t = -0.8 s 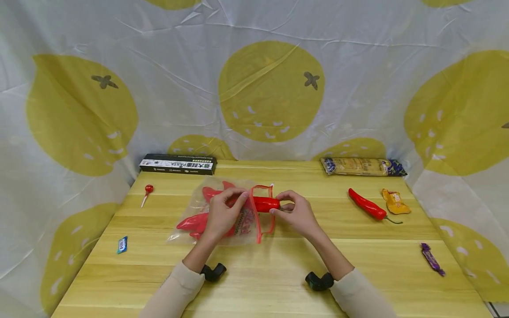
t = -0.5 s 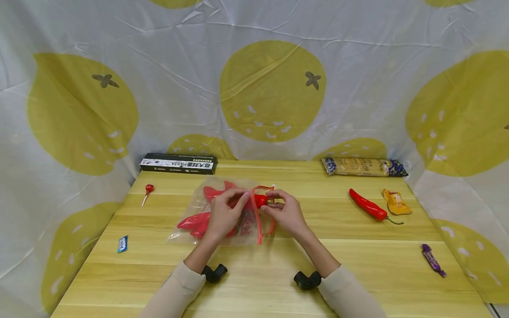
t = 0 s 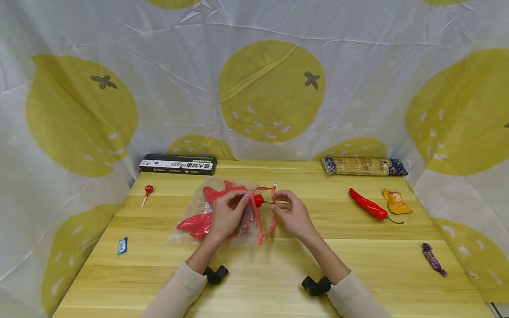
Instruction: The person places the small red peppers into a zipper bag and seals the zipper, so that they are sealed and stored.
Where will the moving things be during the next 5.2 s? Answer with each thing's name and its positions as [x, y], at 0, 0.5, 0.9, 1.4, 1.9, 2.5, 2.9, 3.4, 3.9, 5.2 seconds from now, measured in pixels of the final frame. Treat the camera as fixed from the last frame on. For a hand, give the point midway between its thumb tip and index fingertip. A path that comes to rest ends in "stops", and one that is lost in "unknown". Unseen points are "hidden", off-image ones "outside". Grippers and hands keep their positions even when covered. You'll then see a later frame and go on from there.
small red pepper: [248, 201] [246, 200] [230, 192] hidden hidden hidden hidden hidden hidden hidden
small red pepper: [368, 206] [368, 206] [368, 206] [368, 206] [368, 206] [368, 203] [319, 202] [262, 212] [247, 207] [228, 205]
right hand: [267, 201] [272, 200] [259, 195] [313, 203] [365, 200] [366, 208] [324, 209] [270, 214] [253, 206] [268, 199]

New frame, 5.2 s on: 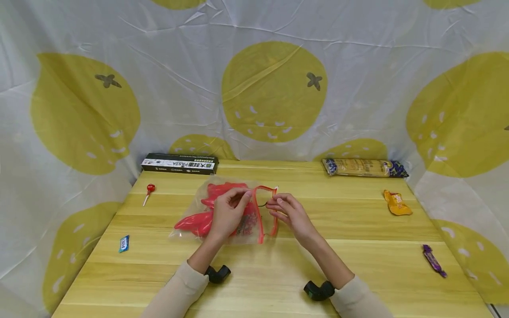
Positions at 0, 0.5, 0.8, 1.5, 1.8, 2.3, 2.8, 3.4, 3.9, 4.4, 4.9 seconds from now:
clear zipper bag with red seal: [226, 211] [225, 211] [226, 211] [253, 213] [280, 214] [288, 208] [287, 207] [280, 217] [285, 212] [275, 204] [271, 210]
left hand: [246, 193] [244, 192] [245, 192] [243, 182] [260, 183] [247, 170] [250, 160] [258, 170] [245, 166] [221, 169] [226, 174]
right hand: [270, 198] [262, 202] [271, 214] [291, 191] [295, 162] [293, 159] [302, 152] [261, 169] [287, 174] [330, 184] [257, 182]

